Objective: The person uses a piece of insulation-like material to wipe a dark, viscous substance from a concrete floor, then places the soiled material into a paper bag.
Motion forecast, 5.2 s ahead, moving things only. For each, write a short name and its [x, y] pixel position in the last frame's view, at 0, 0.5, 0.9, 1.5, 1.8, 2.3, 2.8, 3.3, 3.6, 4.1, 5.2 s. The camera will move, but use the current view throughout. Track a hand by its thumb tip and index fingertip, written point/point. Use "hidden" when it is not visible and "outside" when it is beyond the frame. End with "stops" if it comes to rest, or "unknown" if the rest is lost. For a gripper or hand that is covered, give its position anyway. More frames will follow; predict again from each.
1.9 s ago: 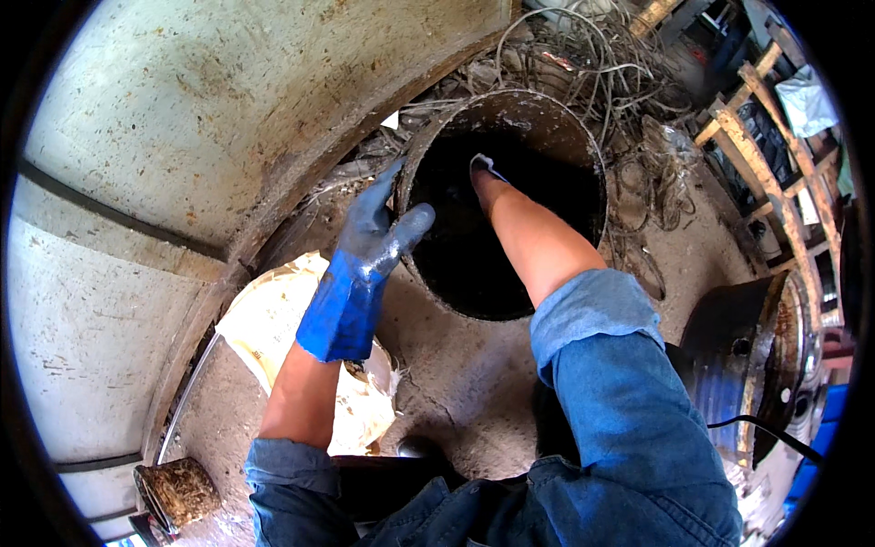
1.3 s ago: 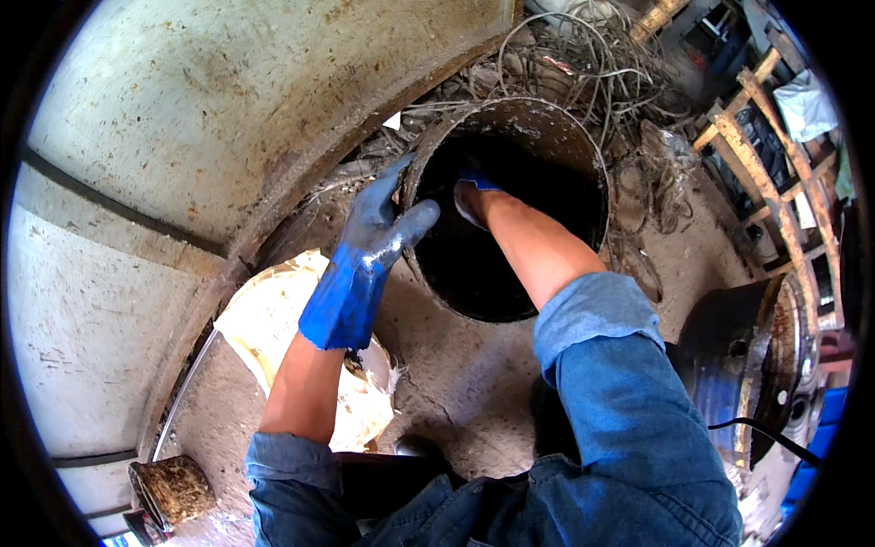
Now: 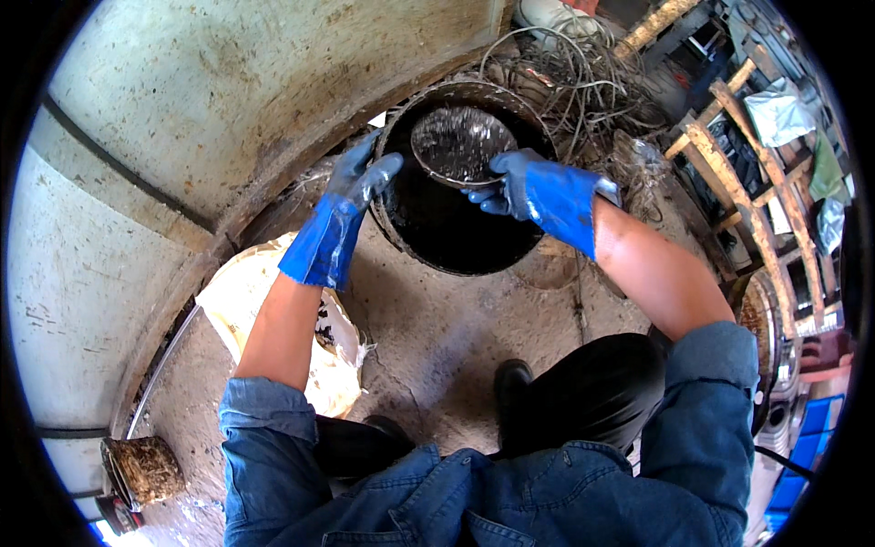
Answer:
grease-coated metal bowl: [462, 145] [469, 142] [474, 139] [465, 181] [469, 171] [474, 156] [480, 140] [481, 159] [459, 197] [445, 231] [459, 171]
left hand: [398, 159]/[391, 130] [426, 168]/[411, 137] [431, 169]/[418, 133] [430, 168]/[414, 139] [435, 184]/[419, 145] [430, 181]/[419, 141] [434, 166]/[424, 134] [414, 159]/[403, 126] [420, 168]/[410, 134] [407, 171]/[404, 137] [438, 154]/[416, 124]
right hand: [485, 165]/[471, 165] [479, 167]/[478, 168] [494, 140]/[478, 141] [475, 181]/[473, 184] [447, 175]/[451, 177] [452, 170]/[443, 178] [487, 155]/[473, 153] [507, 161]/[500, 154] [458, 197]/[455, 193] [464, 208]/[464, 204] [496, 175]/[495, 172]

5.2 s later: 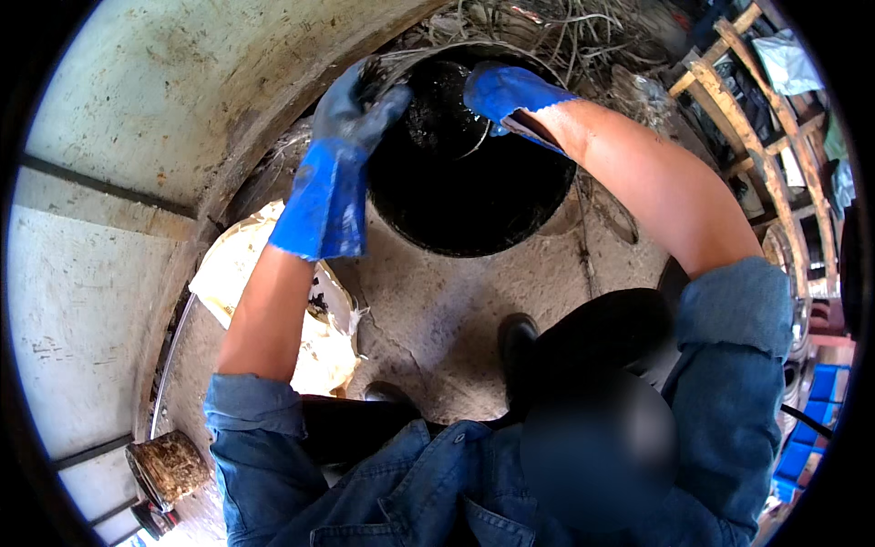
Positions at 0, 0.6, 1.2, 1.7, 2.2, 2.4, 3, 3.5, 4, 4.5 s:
grease-coated metal bowl: [446, 112] [421, 118] [384, 139] hidden hidden hidden hidden [374, 162] [437, 179] [395, 113]
left hand: [411, 93]/[385, 65] [343, 91]/[323, 74] [343, 110]/[324, 78] [352, 86]/[341, 60] [369, 78]/[369, 60] [364, 85]/[364, 68] [376, 82]/[377, 72] [342, 78]/[355, 66] [342, 85]/[336, 70] [346, 89]/[337, 74]
right hand: [487, 114]/[486, 111] [464, 123]/[470, 117] [401, 153]/[404, 143] [407, 137]/[411, 123] [377, 143]/[380, 126] [370, 122]/[374, 111] [384, 132]/[382, 131] [419, 148]/[405, 133] [454, 151]/[436, 139] [419, 126]/[420, 126]

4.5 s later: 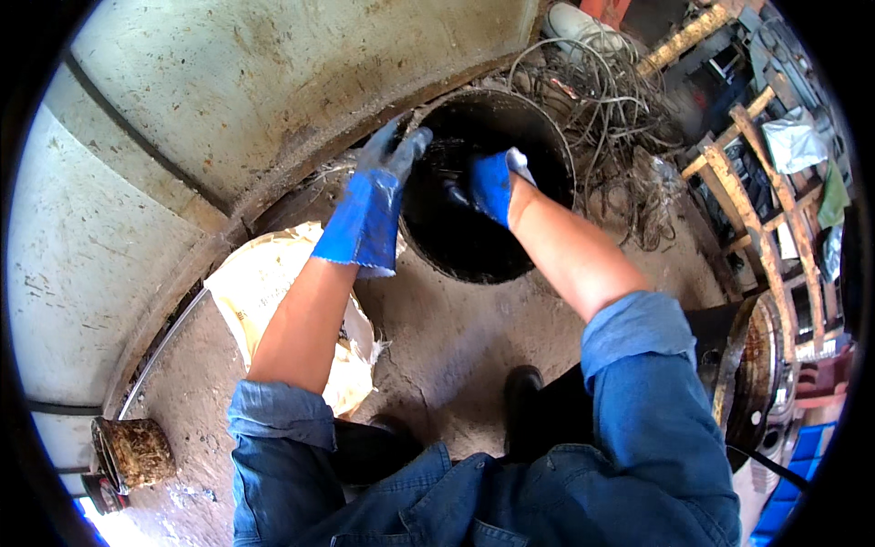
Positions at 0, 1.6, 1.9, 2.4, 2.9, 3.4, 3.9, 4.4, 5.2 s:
grease-coated metal bowl: [451, 167] [489, 226] [488, 237] [501, 229] [494, 214] [524, 155] [571, 163] [545, 196] [475, 162]
left hand: [420, 135]/[408, 118] [466, 146]/[441, 115] [453, 135]/[424, 111] [438, 133]/[399, 115] [438, 135]/[397, 120] [411, 129]/[384, 122] [452, 139]/[423, 120] [441, 140]/[407, 119] [372, 127]/[353, 127]
right hand: [471, 183]/[470, 183] [486, 193]/[489, 188] [492, 224]/[498, 217] [494, 198]/[501, 196] [518, 185]/[521, 184] [559, 143]/[550, 147] [604, 148]/[601, 151] [536, 158]/[536, 158] [510, 154]/[503, 166]

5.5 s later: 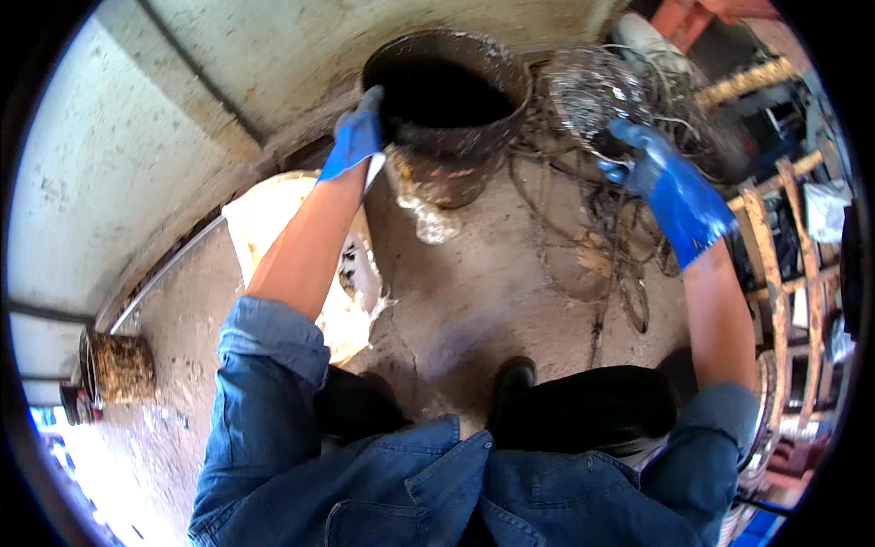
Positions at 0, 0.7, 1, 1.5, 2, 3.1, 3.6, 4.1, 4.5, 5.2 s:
grease-coated metal bowl: [597, 100] [406, 221] [360, 218] [330, 261] [323, 234] [349, 232] [413, 225] [511, 268] [514, 267] [522, 264]
cream paper sack: [308, 267] [318, 260] [305, 271] [301, 269] [296, 268] [304, 266] [316, 260] [325, 250] stops
brown-stained plastic scrap: [432, 219] [432, 219] [432, 219] [432, 219] [432, 219] [432, 219] [432, 219] [432, 219] [430, 201] [425, 167]
left hand: [379, 88]/[381, 90] [345, 264]/[331, 253] [307, 274]/[300, 279] [297, 277]/[300, 280] [292, 271]/[298, 278] [309, 263]/[312, 272] [323, 270]/[325, 275] [455, 230]/[421, 203] [435, 213]/[427, 208] [369, 151]/[366, 149]
right hand: [617, 119]/[605, 120] [431, 219]/[432, 220] [390, 213]/[394, 195] [359, 250]/[337, 227] [352, 235]/[330, 211] [373, 225]/[363, 203] [433, 236]/[426, 251] [524, 273]/[523, 282] [530, 277]/[528, 281] [642, 237]/[645, 238]

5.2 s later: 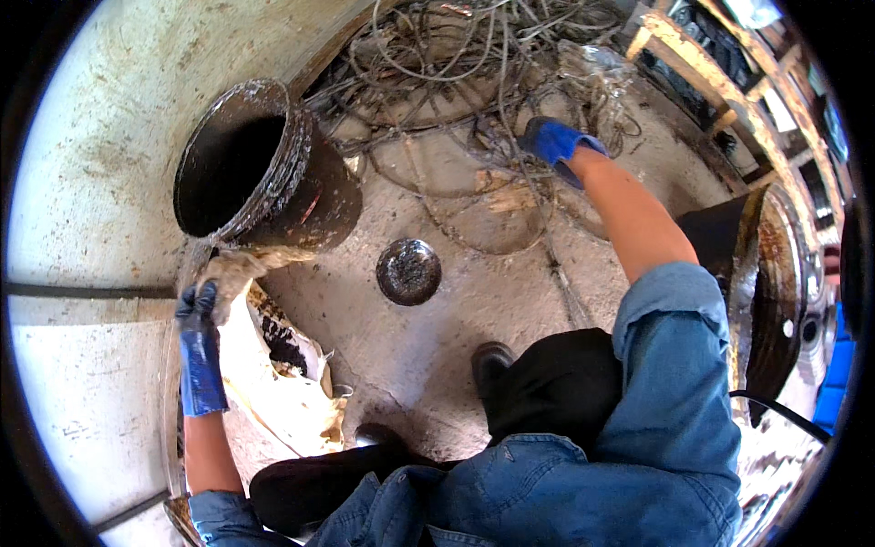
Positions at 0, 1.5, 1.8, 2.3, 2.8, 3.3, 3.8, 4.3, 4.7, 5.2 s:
brown-stained plastic scrap: [246, 268] [475, 223] [494, 227] [492, 226] [490, 228] [486, 235] [484, 235] [484, 226] [455, 208] [397, 174]
crumpled clear plastic sheet: [597, 82] [597, 82] [597, 82] [597, 82] [597, 82] [597, 82] [553, 61] [447, 101] [454, 165] [448, 179]
left hand: [202, 293]/[202, 289] [455, 238]/[456, 235] [470, 255]/[467, 250] [470, 258]/[466, 256] [466, 258]/[465, 257] [467, 262]/[460, 260] [463, 267]/[456, 263] [464, 240]/[460, 237] [442, 205]/[445, 196] [410, 194]/[405, 178]
right hand: [509, 143]/[516, 140] [537, 53]/[540, 48] [476, 130]/[472, 110] [488, 145]/[476, 137] [538, 85]/[538, 91] [618, 97]/[621, 99] [531, 109]/[530, 112] [476, 168]/[474, 172] [441, 236]/[442, 232] [501, 87]/[456, 104]

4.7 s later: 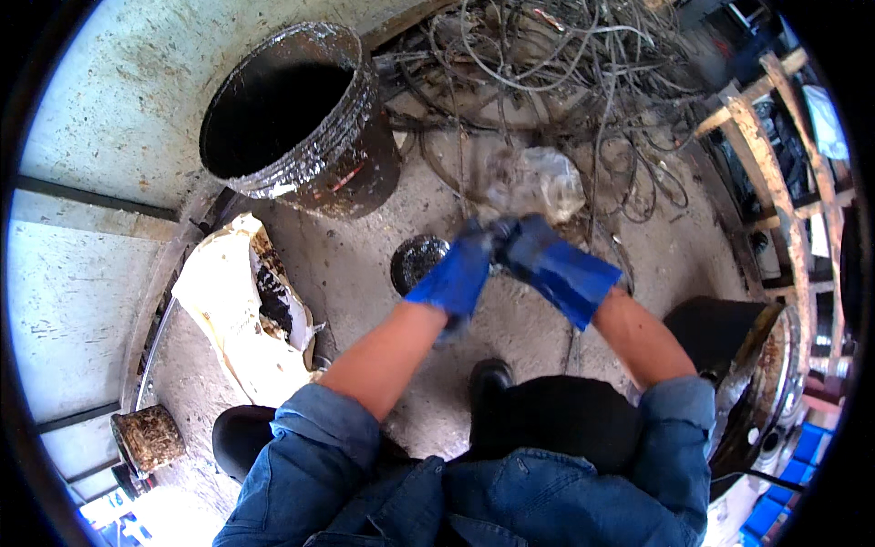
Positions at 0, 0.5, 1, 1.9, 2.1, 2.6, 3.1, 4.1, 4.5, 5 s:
cream paper sack: [249, 308] [249, 308] [249, 308] [249, 308] [249, 308] [249, 308] [249, 308] [249, 308] [252, 316] [232, 335]
brown-stained plastic scrap: [513, 223] [477, 171] [456, 145] [390, 143] [386, 157] [400, 177] [430, 151] [448, 207] [401, 232] [252, 304]
crumpled clear plastic sheet: [533, 185] [535, 213] [543, 259] [427, 190] [434, 202] [437, 214] [504, 207] [402, 243] [353, 270] [200, 334]
left hand: [507, 219]/[512, 210] [482, 197]/[482, 179] [478, 178]/[508, 180] [396, 195]/[428, 191] [398, 197]/[431, 195] [388, 195]/[412, 190] [418, 166]/[428, 151] [245, 296]/[234, 306] [273, 325]/[270, 322] [240, 346]/[248, 358]
right hand: [490, 246]/[492, 242] [610, 130]/[559, 126] [485, 200]/[475, 169] [434, 178]/[436, 176] [422, 216]/[426, 207] [411, 239]/[423, 215] [463, 167]/[428, 161] [439, 186]/[444, 192] [387, 192]/[401, 203] [235, 314]/[242, 294]

